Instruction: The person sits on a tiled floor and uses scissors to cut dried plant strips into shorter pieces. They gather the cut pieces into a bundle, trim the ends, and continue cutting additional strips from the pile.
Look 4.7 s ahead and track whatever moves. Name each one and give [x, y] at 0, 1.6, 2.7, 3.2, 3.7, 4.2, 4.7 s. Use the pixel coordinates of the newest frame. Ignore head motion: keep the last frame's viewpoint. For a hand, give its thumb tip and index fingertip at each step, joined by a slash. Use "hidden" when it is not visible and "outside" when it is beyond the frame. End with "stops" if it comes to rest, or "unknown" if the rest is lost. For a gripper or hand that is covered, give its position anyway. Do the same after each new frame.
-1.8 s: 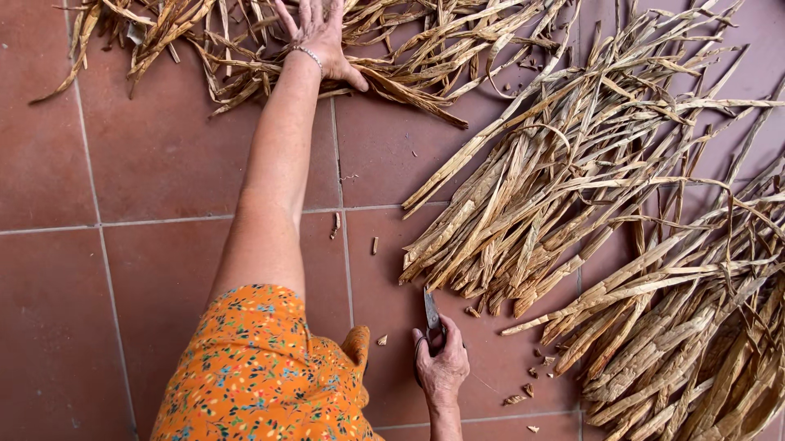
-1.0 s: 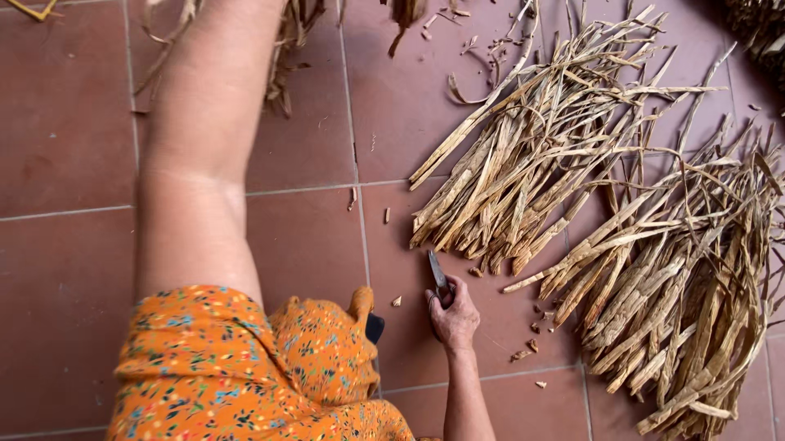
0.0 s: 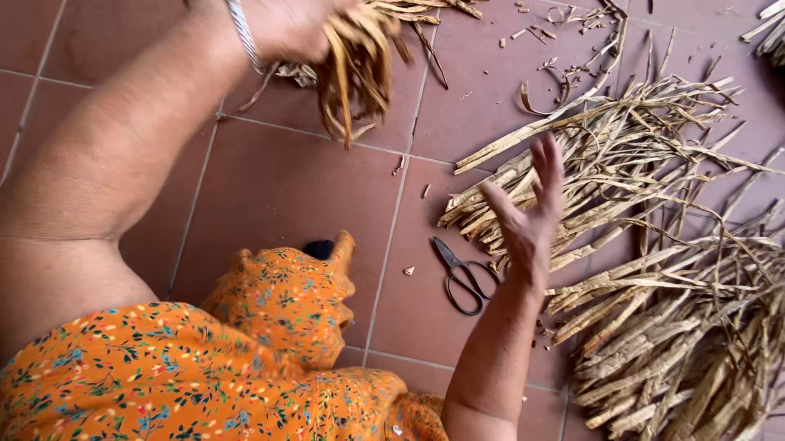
bunch of brown dried strips: [356, 55] [560, 177] [427, 65] [427, 60] [380, 63] stops
looped twisted dried strips: hidden [283, 59] [212, 57] stops
left hand: [316, 48]/[333, 26] [273, 37]/[265, 44] [295, 45]/outside [353, 117]/[393, 167] [362, 163]/[359, 161] [382, 159]/[380, 153] [362, 147]/[370, 149]
right hand: [478, 187]/[553, 139] [599, 200]/[612, 195] [474, 147]/[479, 128] [529, 37]/[532, 45] [427, 213]/[432, 212] [394, 225]/[405, 222] [399, 219]/[405, 223]

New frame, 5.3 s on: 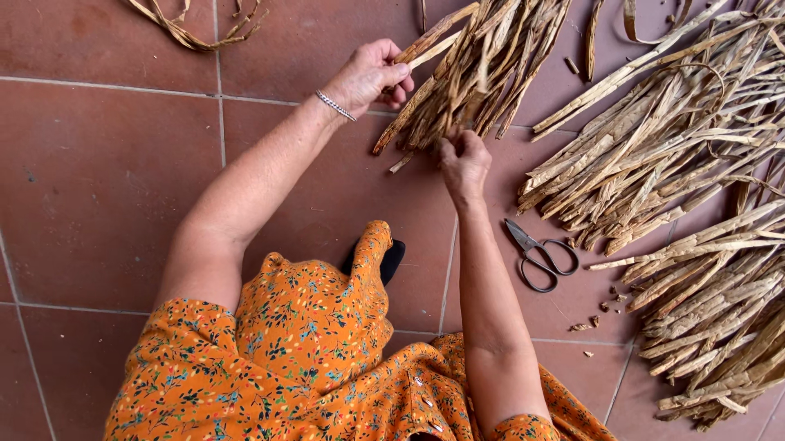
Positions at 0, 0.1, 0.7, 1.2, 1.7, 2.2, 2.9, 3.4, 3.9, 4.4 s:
bundle of long tan dried strips: [427, 43] [425, 42] [416, 89] [437, 88] [404, 70] [416, 55] [434, 57] [417, 61] [420, 45] [414, 43]
left hand: [402, 70]/[399, 71] [402, 71]/[396, 72] [402, 146]/[388, 136] [425, 137]/[416, 140] [388, 114]/[384, 118] [392, 104]/[387, 116] [408, 128]/[400, 127] [397, 113]/[397, 113] [402, 97]/[401, 108] [388, 103]/[390, 110]
right hand: [446, 141]/[452, 139] [452, 141]/[455, 140] [454, 148]/[455, 145] [424, 157]/[422, 158] [485, 152]/[486, 153] [450, 73]/[457, 45] [462, 62]/[470, 44] [474, 105]/[473, 102] [431, 98]/[429, 87] [458, 70]/[457, 60]

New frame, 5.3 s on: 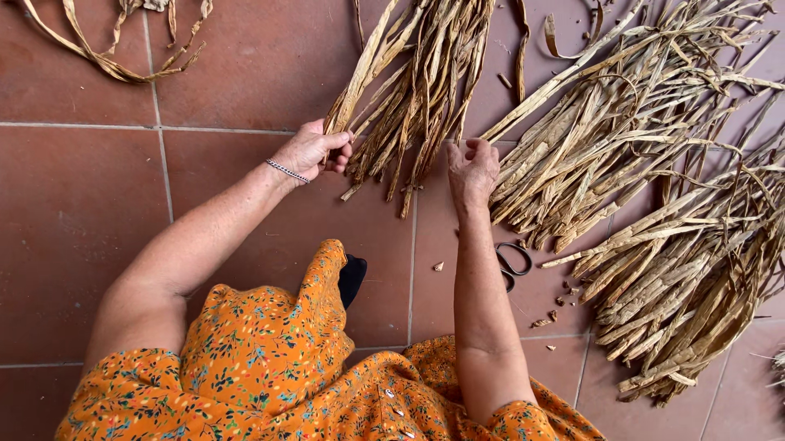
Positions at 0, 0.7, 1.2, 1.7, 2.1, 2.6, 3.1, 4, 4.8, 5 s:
bundle of long tan dried strips: [365, 71] [382, 81] [365, 79] [357, 78] [357, 85] [362, 85] [360, 94] [357, 107] [339, 87] [348, 81]
single brown dried strip: [522, 51] [522, 51] [524, 48] [550, 49] [490, 91] [464, 110] hidden hidden hidden hidden
left hand: [347, 135]/[348, 136] [368, 140]/[357, 148] [345, 139]/[348, 146] [337, 137]/[337, 141] [342, 138]/[338, 139] [349, 140]/[344, 141] [345, 135]/[348, 143] [344, 150]/[345, 146] [339, 116]/[334, 116] [346, 123]/[339, 122]
right hand: [452, 147]/[465, 146] [378, 164]/[383, 163] [491, 109]/[491, 99] [519, 95]/[529, 88] [469, 150]/[470, 149] [432, 165]/[434, 169] [347, 202]/[353, 190] [422, 181]/[437, 190] [411, 193]/[425, 196] [405, 197]/[414, 200]

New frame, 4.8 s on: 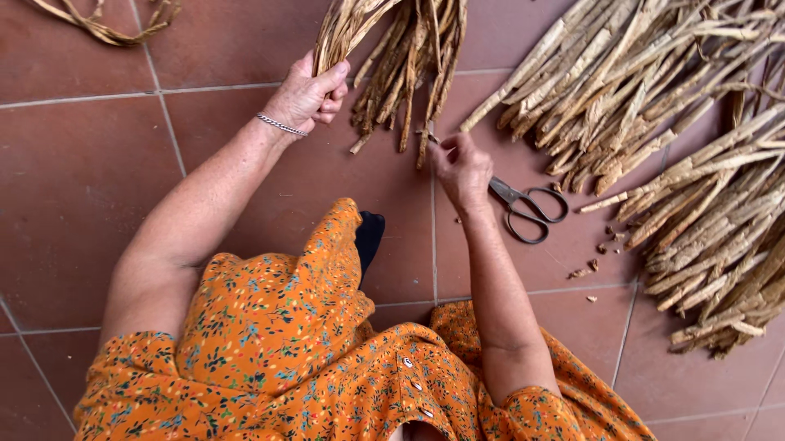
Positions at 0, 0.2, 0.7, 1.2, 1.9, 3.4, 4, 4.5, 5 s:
bundle of long tan dried strips: [343, 31] [352, 22] [369, 35] [381, 43] [327, 3] [360, 25] [367, 24] [379, 31] [384, 24]
left hand: [347, 64]/[342, 65] [355, 71]/[348, 72] [366, 92]/[359, 100] [376, 108]/[366, 111] [328, 49]/[323, 52] [368, 83]/[365, 88] [371, 89]/[368, 94] [386, 97]/[386, 106] [389, 82]/[386, 82]
right hand: [433, 145]/[448, 147] [426, 150]/[436, 152] [407, 137]/[417, 136] [370, 138]/[375, 133] [453, 111]/[476, 96] [429, 75]/[462, 69] [484, 79]/[485, 67] [397, 105]/[398, 81] [413, 101]/[417, 93]

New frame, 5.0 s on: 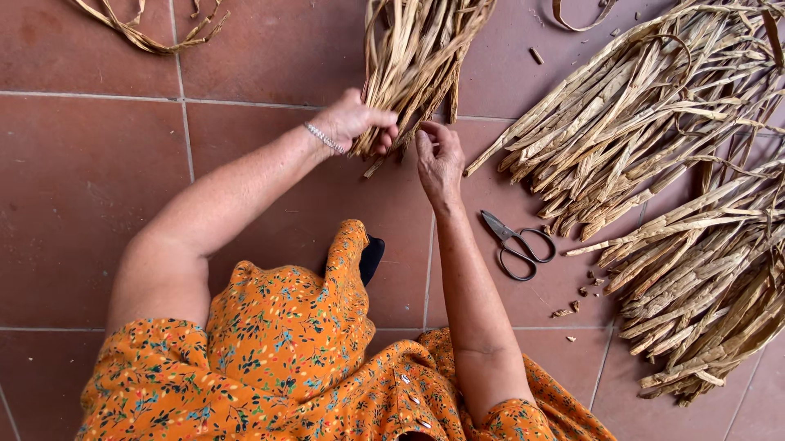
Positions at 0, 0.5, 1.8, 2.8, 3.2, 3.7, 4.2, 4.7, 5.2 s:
bundle of long tan dried strips: [399, 64] [353, 36] [391, 78] [391, 77] [391, 76] [399, 70] [419, 24] [364, 21] [366, 15]
left hand: [398, 115]/[395, 114] [372, 70]/[364, 72] [398, 137]/[399, 120] [395, 139]/[399, 123] [394, 141]/[392, 131] [396, 137]/[399, 133] [435, 62]/[435, 54] [378, 48]/[383, 46] [378, 59]/[384, 59]
right hand: [417, 135]/[421, 127] [423, 133]/[425, 136] [408, 131]/[414, 125] [433, 111]/[430, 114] [443, 110]/[447, 118] [408, 136]/[412, 147] [424, 149]/[426, 146] [415, 107]/[415, 99] [387, 77]/[408, 87]

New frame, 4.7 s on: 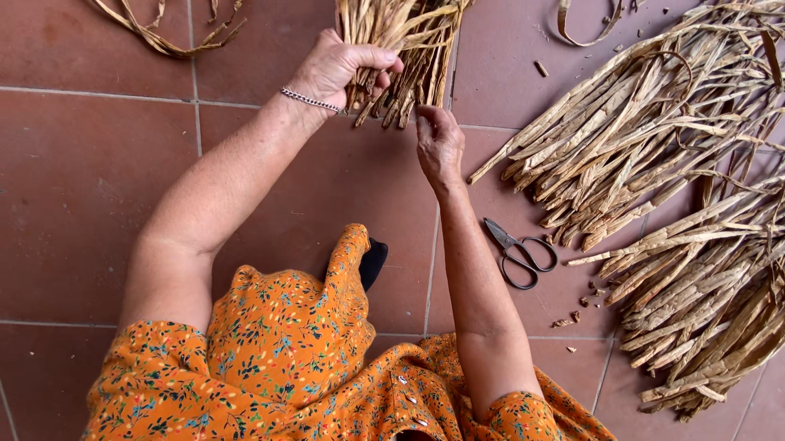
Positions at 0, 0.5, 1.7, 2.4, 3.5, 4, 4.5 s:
bunch of brown dried strips: [423, 71] [423, 71] [423, 71] [423, 71] [423, 71] [468, 48] [466, 60]
bundle of long tan dried strips: [374, 31] [377, 25] [374, 80] [352, 49] [365, 76] [393, 11] [333, 83]
left hand: [386, 57]/[391, 55] [386, 68]/[392, 67] [389, 143]/[389, 134] [368, 95]/[367, 90] [376, 140]/[377, 131] outside [351, 148]/[349, 148]
right hand: [421, 115]/[421, 108] [395, 85]/[414, 96] [394, 147]/[392, 149] [383, 117]/[394, 125] [382, 155]/[379, 155] [420, 134]/[421, 110] [421, 137]/[431, 124]

